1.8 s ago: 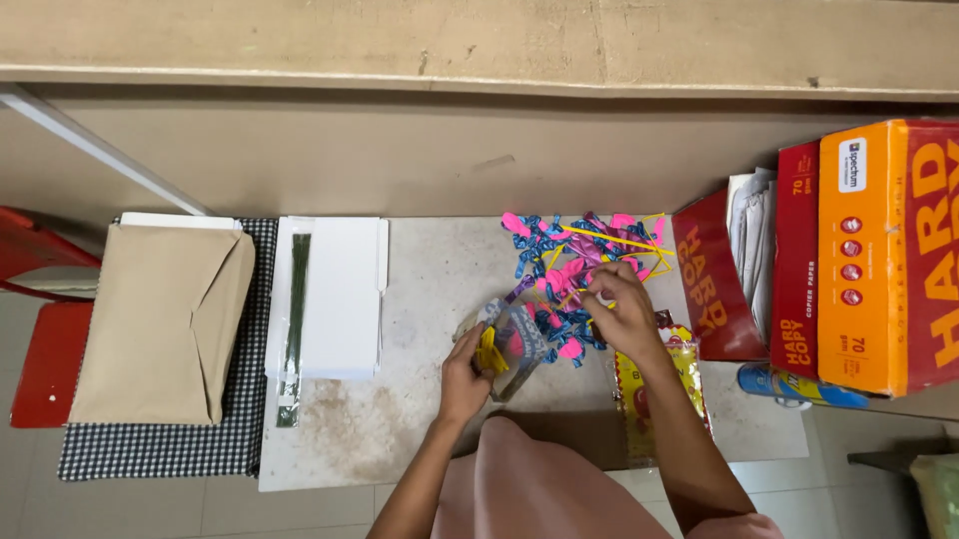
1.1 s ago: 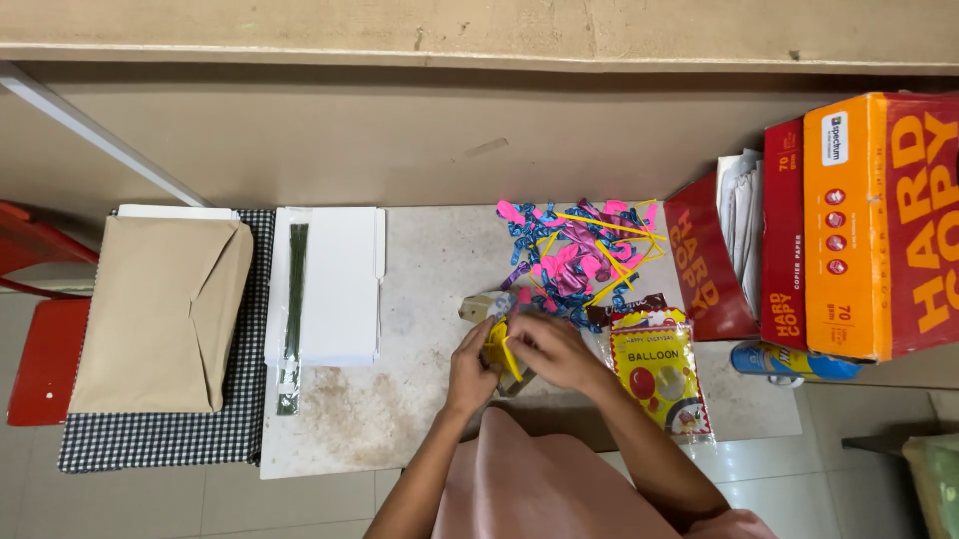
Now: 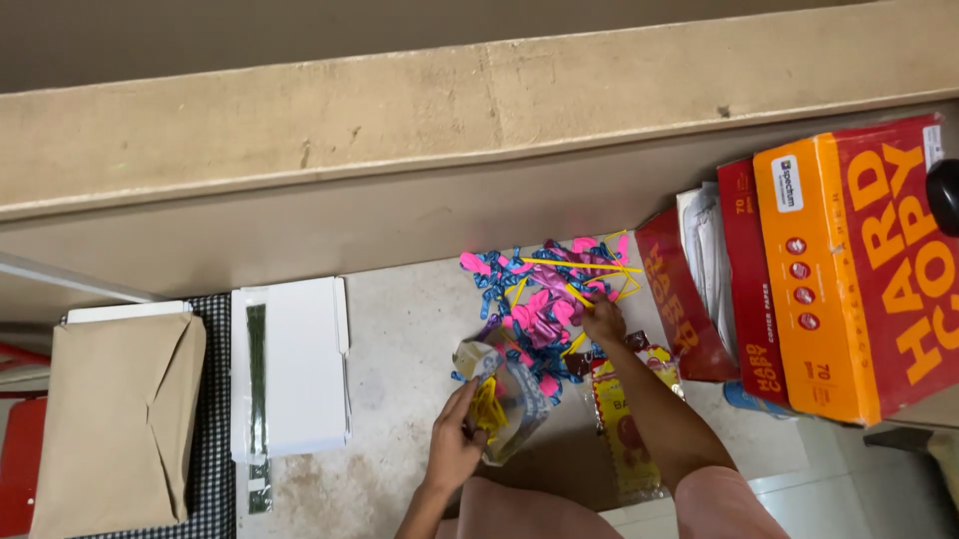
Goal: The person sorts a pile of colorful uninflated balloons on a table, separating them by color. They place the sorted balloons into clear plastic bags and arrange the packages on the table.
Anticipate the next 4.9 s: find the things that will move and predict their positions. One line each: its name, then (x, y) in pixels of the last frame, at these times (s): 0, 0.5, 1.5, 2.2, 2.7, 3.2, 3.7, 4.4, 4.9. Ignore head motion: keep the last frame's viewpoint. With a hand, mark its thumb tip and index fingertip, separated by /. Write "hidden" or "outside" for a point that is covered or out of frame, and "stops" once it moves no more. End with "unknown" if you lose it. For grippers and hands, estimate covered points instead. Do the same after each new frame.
black and gold balloon bag: (503, 401) (500, 387) (489, 407) (490, 391) (491, 373) (492, 370) (498, 382) (486, 417) (495, 403)
long yellow balloon: (580, 296) (583, 285) (468, 476) hidden hidden hidden hidden hidden hidden
long yellow balloon: (577, 265) (577, 265) (577, 265) (577, 265) (566, 271) (567, 264) (535, 381) (493, 419) hidden
left hand: (475, 432)/(474, 377) (480, 418)/(477, 363) (488, 450)/(475, 392) (478, 432)/(460, 376) (469, 414)/(456, 355) (471, 403)/(458, 348) (481, 421)/(467, 364) (478, 452)/(464, 396) (479, 444)/(464, 389)
right hand: (582, 310)/(591, 295) (589, 310)/(594, 303) (509, 424)/(504, 408) (558, 340)/(563, 336) (588, 292)/(596, 270) (600, 278)/(607, 276) (541, 357)/(552, 376) (485, 402)/(483, 380) (570, 341)/(568, 344)

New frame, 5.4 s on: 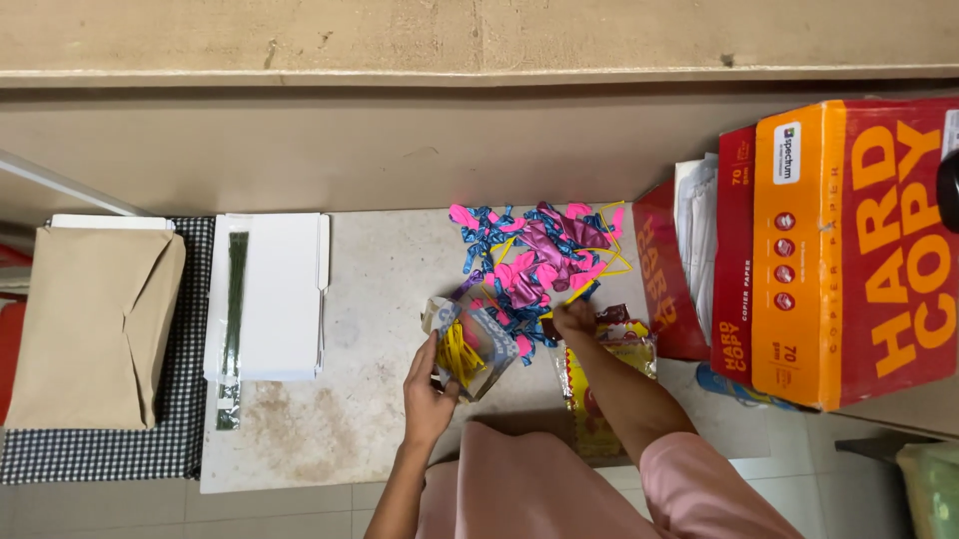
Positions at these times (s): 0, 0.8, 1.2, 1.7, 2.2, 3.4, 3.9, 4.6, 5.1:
black and gold balloon bag: (472, 344) (465, 360) (451, 361) (453, 359) (452, 349) (449, 355) (457, 358) (470, 342) (474, 342)
long yellow balloon: (580, 293) (568, 260) (493, 329) (449, 363) hidden hidden hidden hidden hidden
long yellow balloon: (502, 250) (502, 250) (502, 250) (502, 250) (502, 250) (435, 368) hidden hidden hidden
long yellow balloon: (619, 262) (619, 262) (619, 262) (619, 262) (619, 262) (619, 262) (619, 262) (597, 259) (602, 250)
left hand: (450, 382)/(432, 328) (439, 392)/(427, 337) (436, 395)/(428, 337) (435, 395)/(426, 336) (426, 382)/(415, 327) (433, 387)/(420, 331) (436, 393)/(426, 335) (448, 379)/(437, 321) (452, 371)/(444, 317)
right hand: (555, 301)/(570, 303) (569, 283)/(578, 277) (487, 347)/(494, 330) (482, 362)/(486, 356) (496, 305)/(505, 301) (448, 375)/(453, 370) (514, 318)/(521, 306) (591, 274)/(603, 278) (607, 249)/(619, 246)

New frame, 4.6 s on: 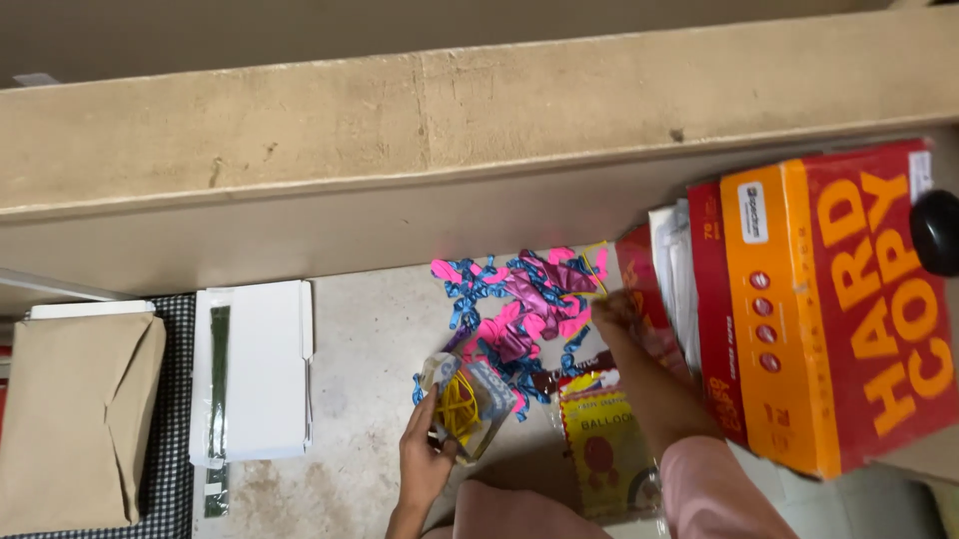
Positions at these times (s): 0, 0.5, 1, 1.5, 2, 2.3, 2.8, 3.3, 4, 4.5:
black and gold balloon bag: (468, 401) (472, 401) (456, 426) (414, 459) (400, 442) (402, 440) (443, 444) (468, 441) (462, 450) (441, 485)
long yellow balloon: (596, 287) (598, 292) (466, 481) outside (386, 451) hidden hidden hidden hidden hidden
left hand: (448, 442)/(431, 383) (452, 433)/(439, 377) (436, 458)/(422, 399) (397, 495)/(382, 431) (378, 494)/(365, 435) (381, 483)/(373, 426) (419, 481)/(421, 427) (440, 498)/(469, 457) (404, 516)/(427, 467) (391, 510)/(408, 500)
right hand: (592, 302)/(605, 305) (603, 289)/(615, 286) (504, 433)/(511, 424) (403, 525)/(395, 503) (394, 479)/(392, 466) (408, 483)/(395, 453) (481, 450)/(493, 448) (484, 424)/(501, 430) (500, 449)/(509, 426) (470, 504)/(453, 433)

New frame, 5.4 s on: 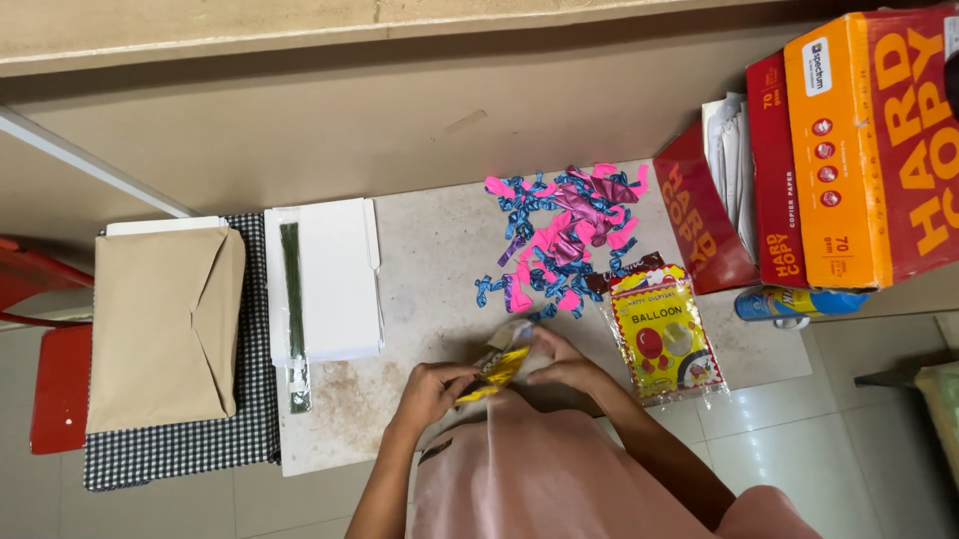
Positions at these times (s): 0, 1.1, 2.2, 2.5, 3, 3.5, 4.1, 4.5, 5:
black and gold balloon bag: (498, 367) (494, 356) (402, 390) (362, 418) (352, 424) (349, 414) stops
clear plastic bag: (667, 344) (667, 344) (667, 344) (667, 344) (667, 344) (652, 334) (701, 325) (661, 345) (558, 359)
left hand: (468, 379)/(476, 368) (456, 349)/(442, 360) (363, 420)/(359, 423) (329, 457)/(320, 457) (387, 394)/(373, 375) (508, 381)/(506, 367) (540, 369)/(534, 353) (541, 331)/(545, 320) (474, 361)/(466, 346)
right hand: (529, 378)/(517, 338) (548, 342)/(530, 333) (513, 369)/(516, 371) (533, 385)/(533, 384) (558, 368)/(560, 369) (660, 357)/(684, 354) (712, 334)/(710, 330) (681, 331)/(681, 325) (604, 362)/(608, 349)

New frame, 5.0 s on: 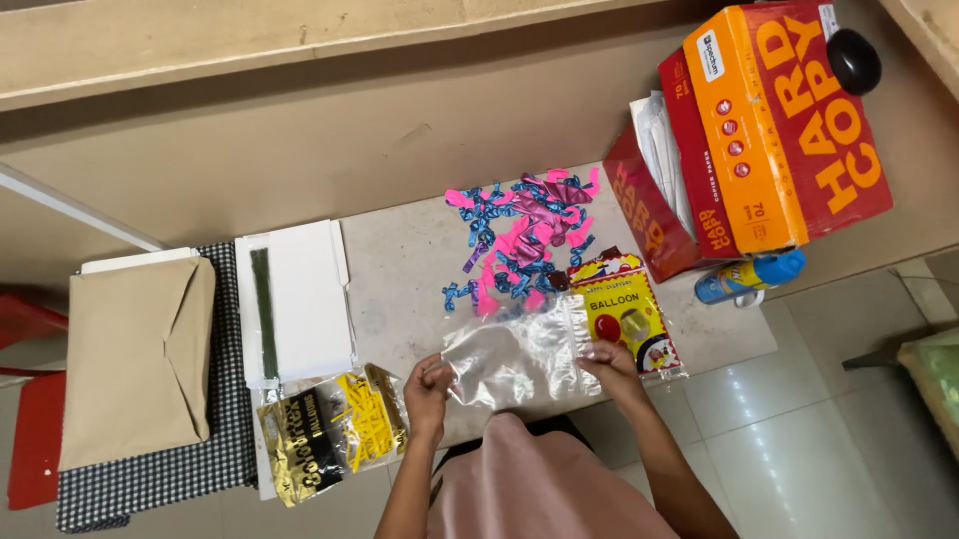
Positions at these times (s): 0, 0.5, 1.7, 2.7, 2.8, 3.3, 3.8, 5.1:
clear plastic bag: (517, 356) (497, 367) (495, 355) (545, 277) (553, 271) (563, 265) (553, 267) (568, 298)
left hand: (449, 371)/(441, 357) (493, 410)/(483, 381) (490, 373)/(498, 361) (551, 304)/(543, 280) (559, 296)/(549, 274) (552, 287)/(548, 255) (547, 287)/(542, 262) (610, 346)/(618, 314)
right hand: (578, 362)/(581, 349) (519, 382)/(540, 384) (490, 389)/(504, 388) (558, 313)/(574, 313) (562, 307)/(580, 307) (570, 290)/(590, 291) (562, 309)/(581, 304) (540, 332)/(524, 298)

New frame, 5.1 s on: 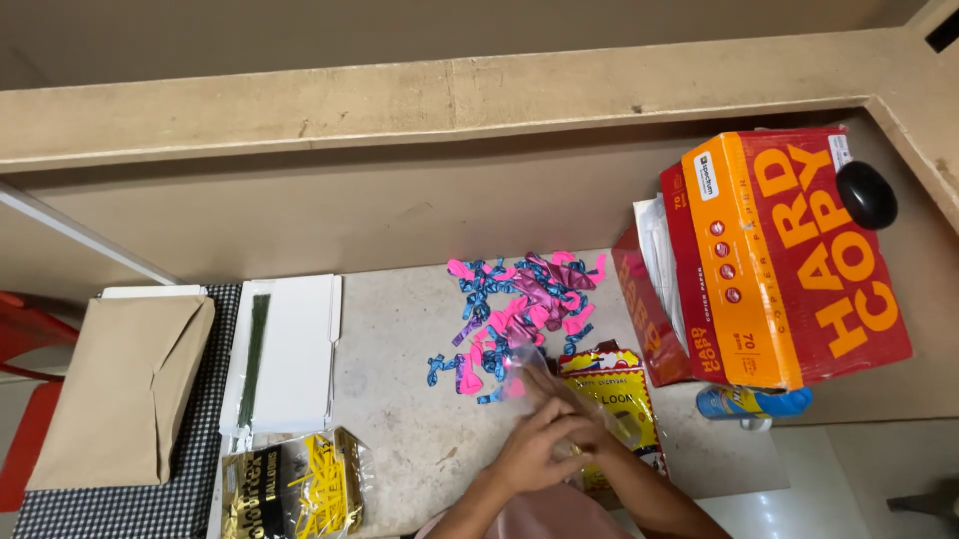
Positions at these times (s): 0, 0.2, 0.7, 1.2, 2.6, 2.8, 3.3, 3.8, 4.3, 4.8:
clear plastic bag: (536, 389) (527, 405) (511, 433) (499, 416) (509, 389) (501, 407) (500, 413) (504, 421) (508, 404) (463, 400)
left hand: (572, 450)/(584, 416) (526, 394)/(507, 360) (471, 402)/(475, 404) (476, 433)/(482, 409) (518, 408)/(517, 404) (513, 410)/(494, 414) (500, 426)/(497, 390) (499, 428)/(490, 376) (488, 433)/(527, 385) (456, 404)/(470, 364)
right hand: (518, 413)/(507, 375) (504, 431)/(506, 367) (512, 479)/(509, 476) (485, 445)/(478, 391) (507, 427)/(519, 378) (503, 443)/(520, 382) (519, 433)/(521, 411) (512, 426)/(516, 407) (531, 396)/(533, 380) (543, 330)/(554, 322)

